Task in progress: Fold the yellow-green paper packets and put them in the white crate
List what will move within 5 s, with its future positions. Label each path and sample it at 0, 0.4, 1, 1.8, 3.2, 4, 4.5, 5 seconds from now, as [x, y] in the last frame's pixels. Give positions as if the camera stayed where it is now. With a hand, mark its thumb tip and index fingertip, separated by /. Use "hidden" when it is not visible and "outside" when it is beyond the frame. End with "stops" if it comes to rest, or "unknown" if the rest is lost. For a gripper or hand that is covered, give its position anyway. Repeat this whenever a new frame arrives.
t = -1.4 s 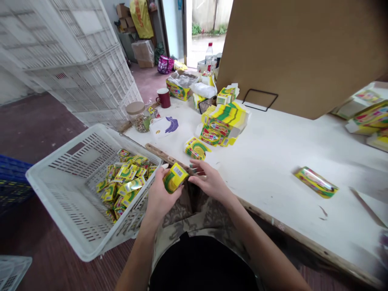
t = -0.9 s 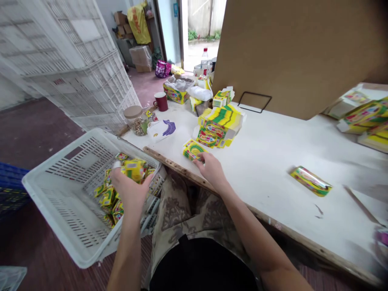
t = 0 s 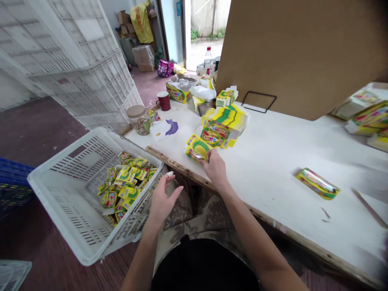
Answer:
yellow-green paper packet: [199, 149] [165, 179] [172, 179] [176, 185] [183, 186] [184, 187] [182, 182] [185, 187]
left hand: [181, 186]/[173, 174] [157, 180]/[169, 166] [169, 181]/[167, 179] [185, 188]/[176, 174] [190, 191]/[178, 167] [190, 194]/[181, 173] [190, 191]/[178, 175] [189, 199]/[183, 179]
right hand: [203, 160]/[206, 154] [175, 199]/[181, 191] [180, 187]/[182, 183] [194, 175]/[200, 151] [190, 176]/[181, 174] [186, 188]/[181, 167] [192, 184]/[185, 167] [193, 190]/[186, 185]

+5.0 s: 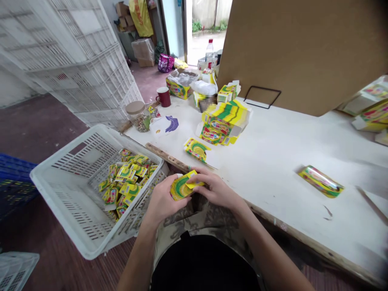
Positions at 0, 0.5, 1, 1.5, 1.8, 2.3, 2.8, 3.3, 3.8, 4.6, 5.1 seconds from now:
yellow-green paper packet: [184, 185] [183, 183] [162, 172] hidden hidden hidden hidden hidden hidden hidden hidden
yellow-green paper packet: [198, 150] [198, 150] [198, 150] [196, 149] [164, 178] [155, 180] [158, 179] [161, 183] [168, 173] [180, 176] [165, 175]
left hand: [189, 197]/[182, 177] [188, 193]/[180, 174] [167, 180]/[155, 167] [173, 182]/[166, 172] [174, 180]/[173, 168] [147, 177]/[163, 174] unknown
right hand: [193, 188]/[185, 183] [191, 183]/[188, 163] [193, 167]/[195, 154] [202, 161]/[205, 153] [181, 185]/[185, 180] [167, 204]/[171, 186] [168, 197]/[170, 186] [170, 198]/[168, 192] [188, 179]/[181, 178] [189, 180]/[179, 183] [182, 180]/[187, 158]

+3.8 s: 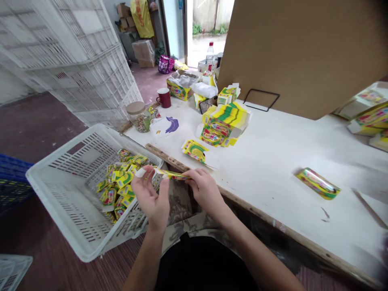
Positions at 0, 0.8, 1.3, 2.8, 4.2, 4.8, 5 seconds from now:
yellow-green paper packet: [170, 174] [182, 177] [168, 175] [187, 184] [175, 179] hidden hidden
yellow-green paper packet: [196, 151] [196, 151] [196, 151] [196, 151] [196, 151] [196, 151] [181, 158]
left hand: [167, 177]/[150, 166] [183, 187]/[177, 175] [183, 178]/[176, 171] [194, 193]/[185, 172] [173, 187]/[161, 173] [176, 184]/[170, 174] [179, 181]/[174, 169]
right hand: [188, 180]/[182, 179] [189, 181]/[180, 184] [183, 181]/[189, 159] [195, 172]/[186, 164] [188, 184]/[190, 162] [206, 162]/[206, 159] [195, 172]/[195, 168]

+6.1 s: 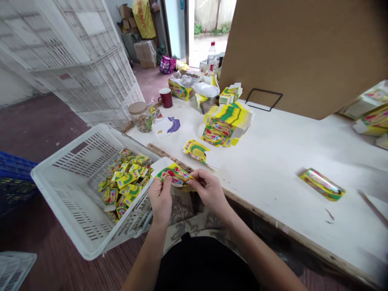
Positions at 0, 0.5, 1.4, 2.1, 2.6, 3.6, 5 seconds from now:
yellow-green paper packet: [173, 175] [182, 182] [190, 181] [188, 182] [187, 182] [187, 182] [192, 183]
left hand: [168, 175]/[169, 172] [191, 192]/[183, 175] [192, 191]/[181, 173] [187, 193]/[183, 174] [185, 192]/[182, 174] [187, 193]/[183, 174] [192, 193]/[184, 174]
right hand: [189, 179]/[190, 181] [190, 185]/[187, 174] [198, 180]/[187, 166] [194, 187]/[187, 179] [192, 187]/[183, 172] [194, 190]/[187, 180] [197, 188]/[194, 165]

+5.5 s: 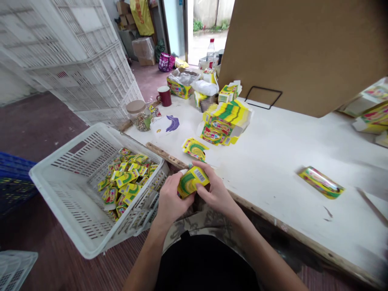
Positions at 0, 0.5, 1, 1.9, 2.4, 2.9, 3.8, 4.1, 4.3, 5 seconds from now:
yellow-green paper packet: [192, 181] [194, 182] [188, 181] [191, 183] [192, 184] [179, 177] hidden hidden hidden hidden
yellow-green paper packet: [196, 150] [196, 150] [196, 150] [196, 150] [196, 150] [196, 150] [187, 153] [171, 171] [168, 172] [173, 173]
left hand: [191, 190]/[185, 173] [191, 189]/[187, 173] [184, 190]/[179, 173] [186, 188]/[183, 175] [188, 191]/[184, 175] [178, 183]/[168, 171] [184, 180]/[178, 166] [165, 170]/[177, 164] [163, 170]/[176, 167] [182, 177]/[176, 174]
right hand: [199, 186]/[192, 164] [198, 179]/[196, 161] [188, 183]/[188, 164] [192, 184]/[191, 167] [192, 180]/[194, 166] [193, 174]/[195, 160] [196, 166]/[199, 162] [180, 189]/[185, 187] [179, 192]/[186, 189] [184, 185]/[183, 180]

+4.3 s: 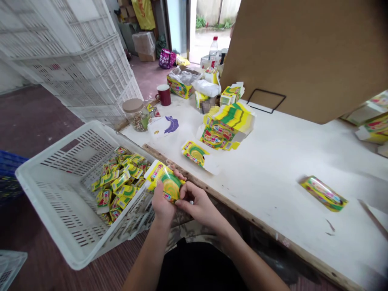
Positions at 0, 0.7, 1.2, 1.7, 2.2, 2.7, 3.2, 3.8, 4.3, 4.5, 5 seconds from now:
yellow-green paper packet: [166, 181] [171, 182] [196, 168] [178, 179] [187, 190] [189, 197] [185, 193] [183, 188] [182, 187] [185, 188] [189, 188]
left hand: [160, 178]/[174, 174] [181, 186]/[174, 181] [170, 179]/[151, 166] [177, 194]/[169, 184] [193, 201]/[183, 182] [193, 204]/[188, 185] [189, 198]/[181, 179] [185, 195]/[182, 179] [188, 196]/[180, 179] [186, 196]/[182, 180] [190, 196]/[185, 179]
right hand: [177, 202]/[184, 199] [182, 194]/[182, 188] [198, 175]/[197, 175] [193, 186]/[186, 185] [192, 185]/[195, 166] [191, 185]/[184, 175] [192, 198]/[177, 190] [182, 200]/[177, 195] [185, 200]/[180, 184] [190, 194]/[183, 191] [189, 191]/[189, 182]

